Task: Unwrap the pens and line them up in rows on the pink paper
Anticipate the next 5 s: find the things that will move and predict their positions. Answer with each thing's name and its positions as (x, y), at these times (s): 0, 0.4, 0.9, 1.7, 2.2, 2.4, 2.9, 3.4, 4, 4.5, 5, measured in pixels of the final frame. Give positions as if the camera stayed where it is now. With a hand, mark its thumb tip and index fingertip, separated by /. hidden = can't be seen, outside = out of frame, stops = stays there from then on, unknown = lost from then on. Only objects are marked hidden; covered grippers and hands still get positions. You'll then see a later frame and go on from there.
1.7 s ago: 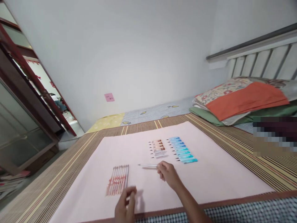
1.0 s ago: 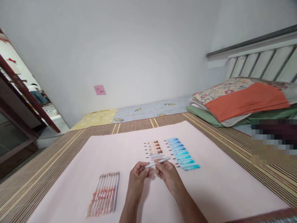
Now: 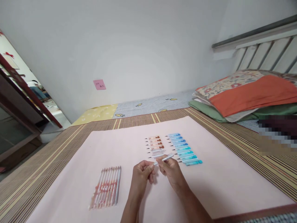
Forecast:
white pen: (160, 162) (161, 160) (162, 160) (160, 160) (161, 160) (160, 160) (157, 162) (157, 162) (152, 160) (144, 155) (140, 154)
translucent grey pen barrel: hidden hidden hidden hidden hidden hidden hidden hidden (165, 156) (154, 165) (143, 181)
left hand: (155, 163)/(154, 167) (155, 162)/(156, 162) (156, 162)/(155, 160) (154, 161)/(152, 160) (152, 159)/(151, 167) (148, 156)/(150, 170) (146, 156)/(147, 171) (146, 156)/(147, 172) (142, 154)/(144, 169) (138, 154)/(140, 164) (132, 154)/(136, 166)
right hand: (157, 159)/(159, 165) (158, 157)/(163, 168) (159, 157)/(163, 167) (158, 157)/(160, 166) (158, 157)/(159, 161) (160, 156)/(156, 160) (157, 160)/(158, 160) (157, 160)/(159, 159) (171, 152)/(169, 154) (153, 163)/(154, 163) (140, 178)/(145, 180)

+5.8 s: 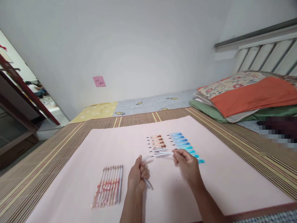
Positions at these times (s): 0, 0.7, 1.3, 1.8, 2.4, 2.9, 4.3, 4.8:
white pen: (155, 155) (152, 160) (153, 169) (146, 166) (147, 167) (148, 167) (163, 163) (163, 162)
translucent grey pen barrel: (148, 183) (153, 186) (152, 184) (149, 180) stops
left hand: (141, 152)/(142, 165) (152, 155)/(153, 164) (152, 154)/(155, 165) (146, 155)/(143, 165) (148, 157)/(143, 165) (149, 159)/(145, 165) (144, 157)/(145, 161) (146, 159)/(146, 161)
right hand: (174, 152)/(172, 153) (156, 163)/(160, 166) (163, 160)/(160, 159) (166, 160)/(162, 160) (166, 160)/(163, 160) (166, 159)/(163, 160) (174, 163)/(172, 165) (173, 160)/(172, 160)

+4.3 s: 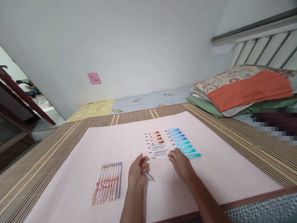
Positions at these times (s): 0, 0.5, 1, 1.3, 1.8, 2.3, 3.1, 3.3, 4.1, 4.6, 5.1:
translucent grey pen barrel: (148, 176) (149, 177) (147, 175) (147, 176) (148, 175) (144, 169) (164, 159) (163, 158) stops
left hand: (142, 153)/(143, 158) (145, 155)/(144, 157) (143, 155)/(142, 157) (143, 155)/(141, 157) (143, 156)/(143, 157) (132, 151)/(140, 152) (133, 155)/(139, 156) (135, 155)/(140, 155) (137, 155)/(141, 156) (138, 156)/(141, 156) (140, 154)/(139, 159)
right hand: (172, 158)/(170, 160) (171, 156)/(170, 155) (169, 155)/(167, 157) (169, 154)/(168, 157) (169, 154)/(167, 156) (147, 173)/(148, 173) (169, 159)/(168, 160) (168, 157)/(166, 158) (168, 157)/(166, 158) (168, 157)/(166, 158) (174, 150)/(171, 149)

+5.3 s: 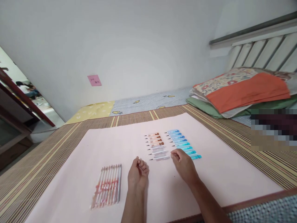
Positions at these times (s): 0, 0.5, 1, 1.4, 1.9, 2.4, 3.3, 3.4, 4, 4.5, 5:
white pen: (120, 183) (120, 183) (120, 183) (120, 183) (120, 183) (120, 183) (121, 180) (121, 179) (125, 175) (133, 169) (149, 163)
left hand: (139, 156)/(138, 163) (140, 156)/(139, 163) (140, 157)/(139, 163) (140, 157)/(139, 163) (141, 156)/(140, 163) (142, 155)/(141, 163) (102, 156)/(101, 157) (102, 156)/(101, 158) (103, 157)/(102, 159) (104, 157)/(103, 158) (144, 155)/(144, 162)
right hand: (173, 155)/(172, 155) (167, 159)/(166, 163) (165, 158)/(164, 162) (165, 156)/(162, 151) (169, 153)/(170, 140) (184, 163)/(207, 143) unknown

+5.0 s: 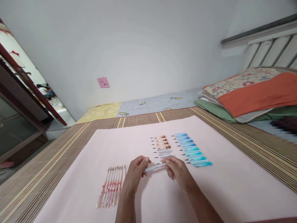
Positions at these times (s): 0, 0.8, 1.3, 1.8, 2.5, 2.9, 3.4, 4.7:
white pen: (156, 167) (169, 159) (170, 158) (168, 159) (166, 160) (162, 162) (161, 169) (158, 152)
left hand: (151, 158)/(151, 165) (165, 162)/(162, 166) (162, 159)/(161, 163) (155, 156)/(158, 167) (161, 161)/(159, 163) (158, 163)/(157, 163) (160, 167)/(159, 170) (152, 154)/(154, 158)
right hand: (165, 159)/(163, 163) (167, 157)/(168, 165) (169, 156)/(166, 158) (167, 158)/(164, 158) (165, 159)/(163, 159) (164, 161)/(160, 160) (165, 169)/(164, 174) (162, 161)/(160, 160)

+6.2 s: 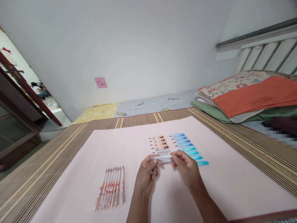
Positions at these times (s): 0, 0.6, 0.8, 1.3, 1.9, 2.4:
white pen: (162, 157) (165, 152) (153, 156) (159, 164) (142, 159) (143, 160)
translucent grey pen barrel: (151, 172) (148, 170) (150, 170) (152, 172) (136, 167) (138, 168)
translucent pen grip sleeve: hidden hidden (163, 159) (162, 159) (167, 166) (167, 165)
left hand: (157, 158)/(158, 157) (154, 156)/(157, 155) (156, 156)/(158, 157) (158, 157)/(160, 164) (142, 158)/(140, 154) (143, 158)/(138, 161)
right hand: (172, 154)/(171, 155) (179, 152)/(177, 154) (160, 159)/(161, 162) (164, 159)/(159, 156) (174, 166)/(170, 166) (174, 166)/(171, 166)

